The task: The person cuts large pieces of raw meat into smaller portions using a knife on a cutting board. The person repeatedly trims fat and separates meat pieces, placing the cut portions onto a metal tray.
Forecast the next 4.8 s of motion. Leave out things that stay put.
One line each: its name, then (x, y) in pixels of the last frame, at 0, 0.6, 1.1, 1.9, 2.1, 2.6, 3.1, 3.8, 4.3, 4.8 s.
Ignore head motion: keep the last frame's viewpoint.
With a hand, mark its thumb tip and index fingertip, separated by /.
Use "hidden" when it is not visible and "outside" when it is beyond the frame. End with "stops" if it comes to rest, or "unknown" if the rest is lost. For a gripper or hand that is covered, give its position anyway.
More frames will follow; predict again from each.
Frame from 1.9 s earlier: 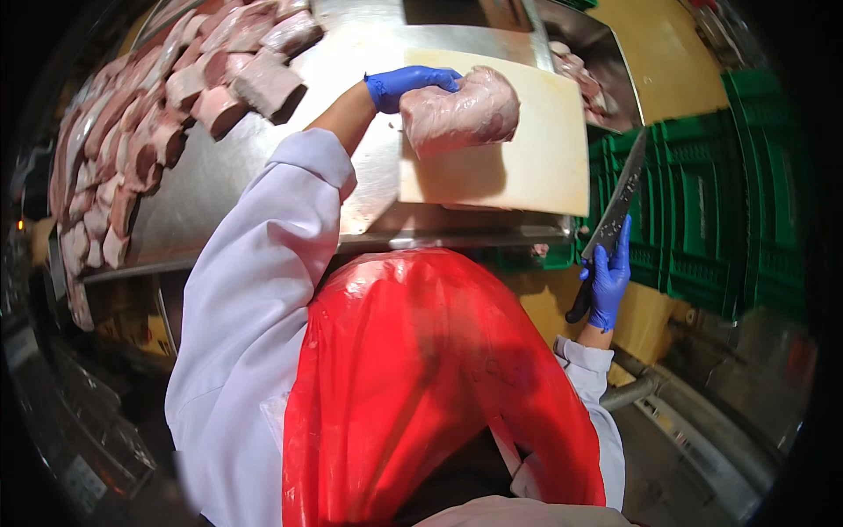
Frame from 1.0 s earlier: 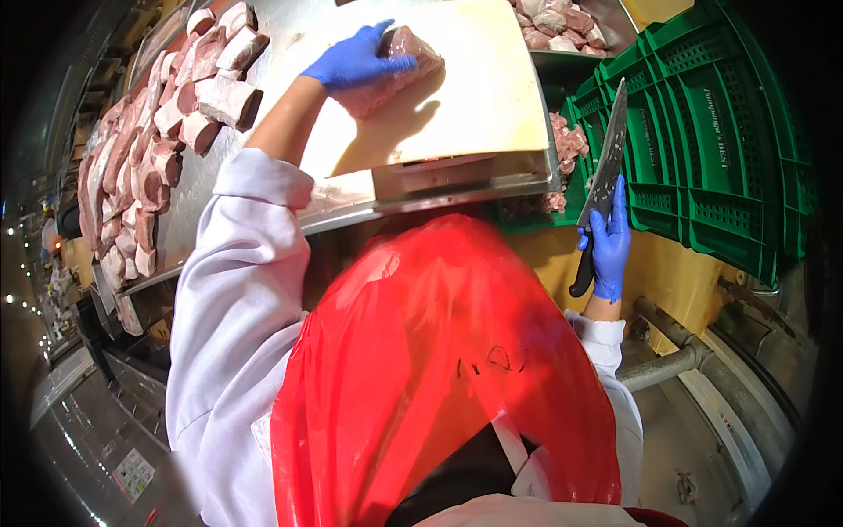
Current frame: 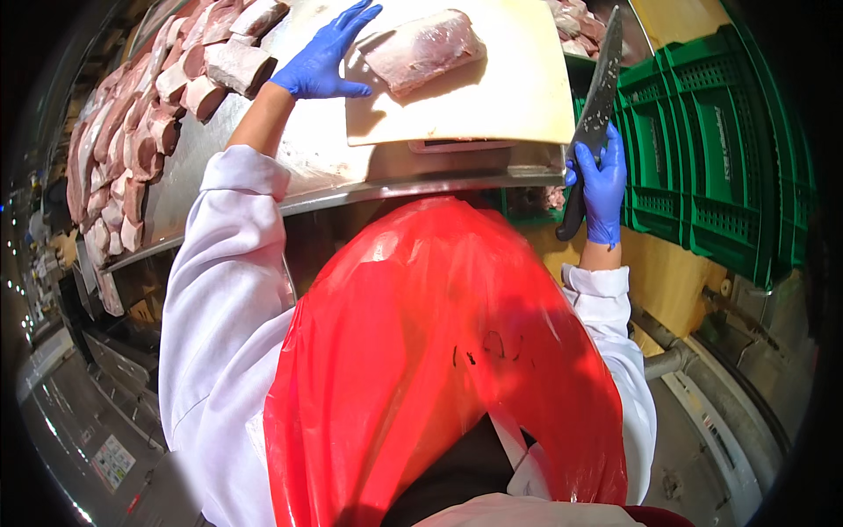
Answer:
large kitchen knife with black handle: (594, 119) (597, 132) (575, 87) (441, 65) (428, 94) (400, 75) (537, 122) (499, 43) (451, 74) (487, 92)
large chunk of raw pork: (421, 53) (435, 44) (414, 40) (455, 51) (454, 58) (456, 59) (454, 60) (446, 50) stops
left hand: (371, 87)/(382, 4) (399, 63)/(394, 8) (367, 65)/(346, 22) (406, 95)/(402, 88) (405, 98)/(400, 91) (397, 97)/(393, 92) (367, 46)/(372, 49) (426, 72)/(409, 76) (419, 80)/(416, 86) (423, 82)/(420, 86)
right hand: (575, 145)/(593, 118) (577, 144)/(596, 123) (554, 94)/(571, 79) (450, 100)/(461, 48) (458, 158)/(450, 106) (446, 145)/(424, 89) (523, 151)/(554, 106) (501, 73)/(516, 22) (505, 101)/(467, 66) (539, 112)/(491, 79)

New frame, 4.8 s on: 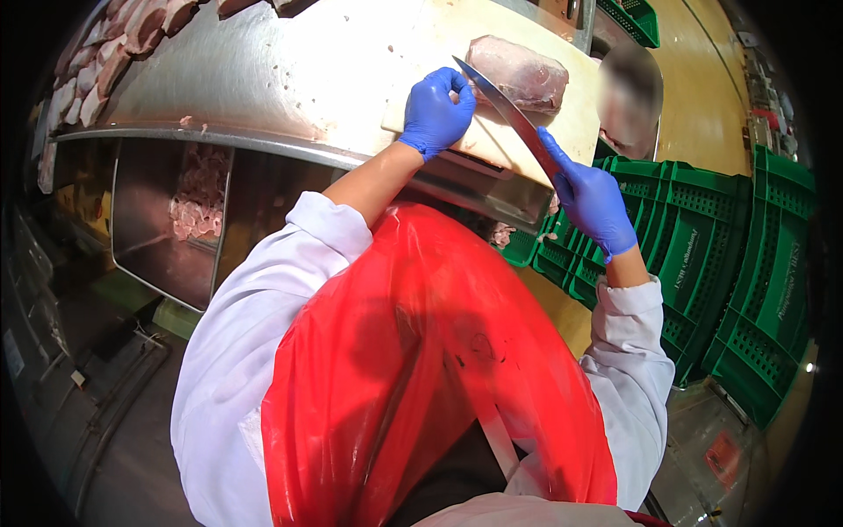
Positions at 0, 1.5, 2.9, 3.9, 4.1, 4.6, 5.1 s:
large kitchen knife with black handle: (522, 128) (490, 167) (495, 60) (497, 39) (489, 50) (484, 212) (592, 295)
large chunk of raw pork: (518, 75) (518, 75) (518, 75) (536, 91) (531, 96) (522, 99) (522, 99)
small meat trimming: hidden (434, 33) (452, 6) hidden hidden outside hidden
left hand: (467, 87)/(461, 89) (433, 19)/(438, 24) (442, 6)/(447, 8) (478, 61)/(470, 64) (477, 62)/(470, 63) outside (663, 92)/(669, 102)
right hand: (554, 168)/(534, 120) (486, 231)/(499, 180) (477, 106)/(509, 63) (470, 86)/(505, 47) (454, 112)/(492, 74) (461, 251)/(513, 211) (572, 305)/(613, 299)

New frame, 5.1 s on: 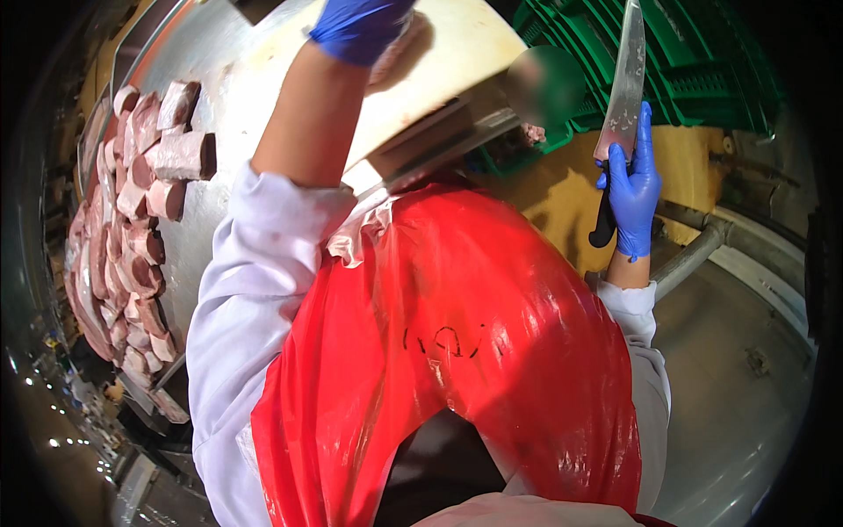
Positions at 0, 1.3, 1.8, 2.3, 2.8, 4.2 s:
large kitchen knife with black handle: (620, 121) (436, 51) (328, 54) (323, 63) (295, 74) (337, 45)
large chunk of raw pork: (399, 46) (345, 60) (341, 58) (351, 50) (352, 48) (352, 42)
left hand: outside (315, 85)/(304, 89) (314, 102)/(313, 109) (312, 86)/(312, 95) (314, 91)/(312, 96) (317, 52)/(316, 46)
right hand: (614, 148)/(640, 107) (436, 73)/(433, 45) (369, 75)/(338, 26) (369, 88)/(332, 44) (366, 97)/(315, 71) (351, 69)/(348, 21)

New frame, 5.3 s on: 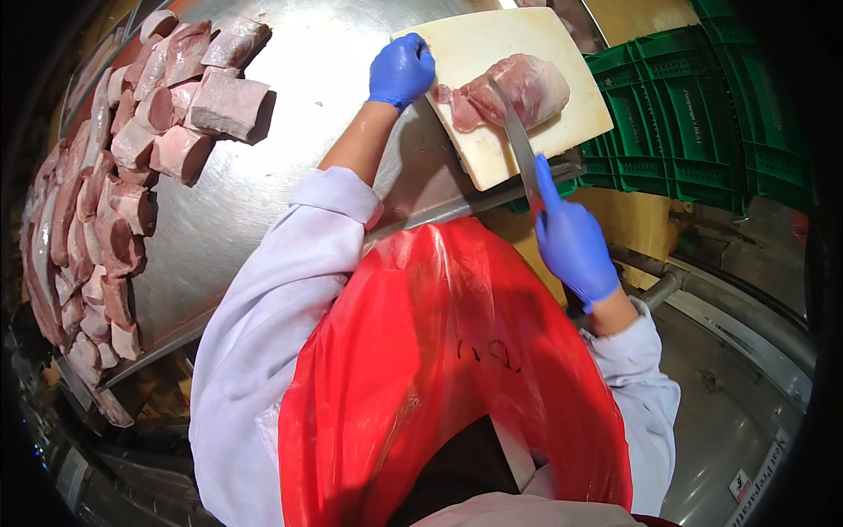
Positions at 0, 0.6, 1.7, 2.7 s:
large kitchen knife with black handle: (526, 165) (513, 79) (510, 55) (526, 167)
left hand: (434, 50)/(425, 51) (467, 75)/(458, 77) (468, 96)/(471, 85) (451, 83)/(447, 76)
right hand: (544, 205)/(544, 151) (513, 104)/(530, 66) (499, 69)/(519, 50) (562, 236)/(548, 180)

